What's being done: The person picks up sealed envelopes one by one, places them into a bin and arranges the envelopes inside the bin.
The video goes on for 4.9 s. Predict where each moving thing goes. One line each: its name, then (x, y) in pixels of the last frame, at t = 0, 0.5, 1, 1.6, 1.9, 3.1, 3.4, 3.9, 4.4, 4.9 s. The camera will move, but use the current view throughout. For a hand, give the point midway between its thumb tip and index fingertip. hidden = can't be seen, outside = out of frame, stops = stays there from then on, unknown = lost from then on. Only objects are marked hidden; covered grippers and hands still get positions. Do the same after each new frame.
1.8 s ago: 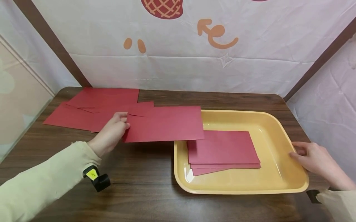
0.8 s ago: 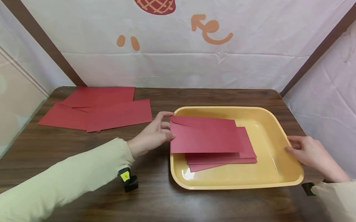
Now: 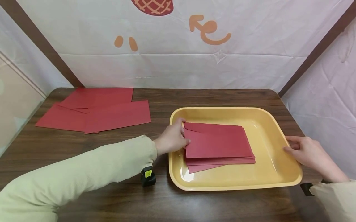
left hand: (181, 130) (180, 135) (181, 135) (181, 134) (179, 126) (109, 116) (104, 117) (97, 118) (99, 123) (91, 122)

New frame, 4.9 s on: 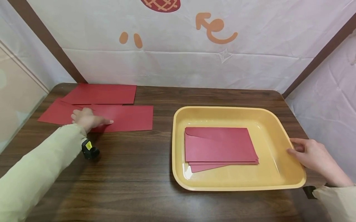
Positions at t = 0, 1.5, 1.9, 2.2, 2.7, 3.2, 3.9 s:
red envelope: (120, 118) hidden (138, 112) (156, 120) (182, 125) (200, 133) (220, 140)

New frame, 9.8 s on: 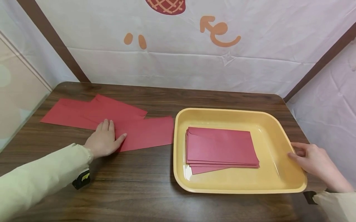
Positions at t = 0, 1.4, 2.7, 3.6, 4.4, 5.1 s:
red envelope: (140, 133) (143, 137) (133, 119) (158, 124) (200, 136) (220, 143)
left hand: (112, 128) (115, 136) (91, 111) (116, 114) (163, 124) (185, 127)

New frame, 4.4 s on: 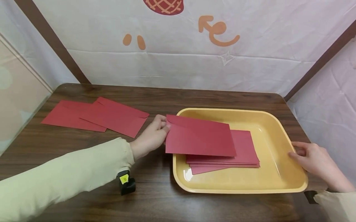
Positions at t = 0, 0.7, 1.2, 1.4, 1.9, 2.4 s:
red envelope: (200, 136) (220, 143) stops
left hand: (162, 124) (184, 127) (184, 132) stops

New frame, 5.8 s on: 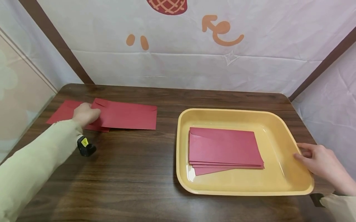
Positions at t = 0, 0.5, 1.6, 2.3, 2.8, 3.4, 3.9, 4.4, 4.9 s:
red envelope: (122, 115) (132, 105) (204, 130) (225, 141) (226, 143) (227, 147) stops
left hand: (88, 113) (95, 108) (165, 127) (189, 135) (190, 131) (190, 136) (189, 136) (191, 133) (173, 116)

